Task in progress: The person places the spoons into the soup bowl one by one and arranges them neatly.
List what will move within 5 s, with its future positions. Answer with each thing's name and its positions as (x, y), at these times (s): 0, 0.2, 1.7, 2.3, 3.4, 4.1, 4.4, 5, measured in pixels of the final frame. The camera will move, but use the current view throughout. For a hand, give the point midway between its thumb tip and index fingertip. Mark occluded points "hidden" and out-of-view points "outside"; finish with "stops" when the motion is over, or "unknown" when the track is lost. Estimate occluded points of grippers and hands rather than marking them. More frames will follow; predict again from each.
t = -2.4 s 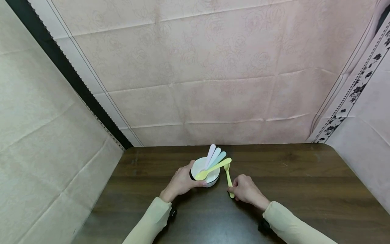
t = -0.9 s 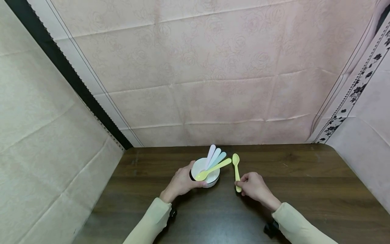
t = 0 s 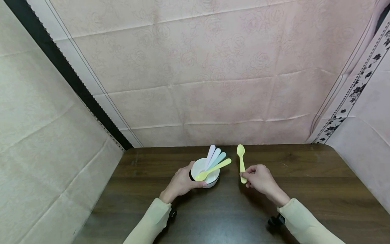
yellow plastic spoon: (242, 164) (241, 162) (234, 163) (230, 166) (223, 170) (221, 173) stops
right hand: (240, 176) (240, 175) (234, 176) (232, 178) (227, 182) (225, 184) stops

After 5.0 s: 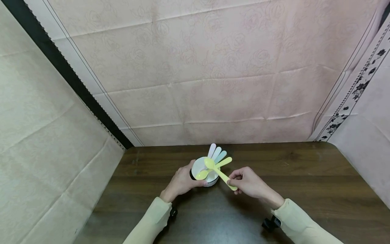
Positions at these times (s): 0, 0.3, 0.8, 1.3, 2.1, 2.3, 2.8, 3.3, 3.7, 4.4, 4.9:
yellow plastic spoon: (221, 174) (220, 175) (219, 176) (218, 176) (217, 178) (217, 178) (216, 179) (214, 178) (214, 177) (213, 176) (213, 174)
right hand: (225, 184) (225, 184) (225, 184) (224, 184) (224, 185) (224, 184) (222, 184) (221, 184) (220, 183) (220, 180) (222, 176)

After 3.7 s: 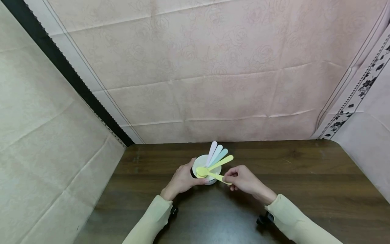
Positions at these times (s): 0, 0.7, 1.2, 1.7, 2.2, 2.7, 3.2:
right hand: (221, 181) (221, 179) (223, 175) (223, 172) (224, 170) (225, 168) (226, 166)

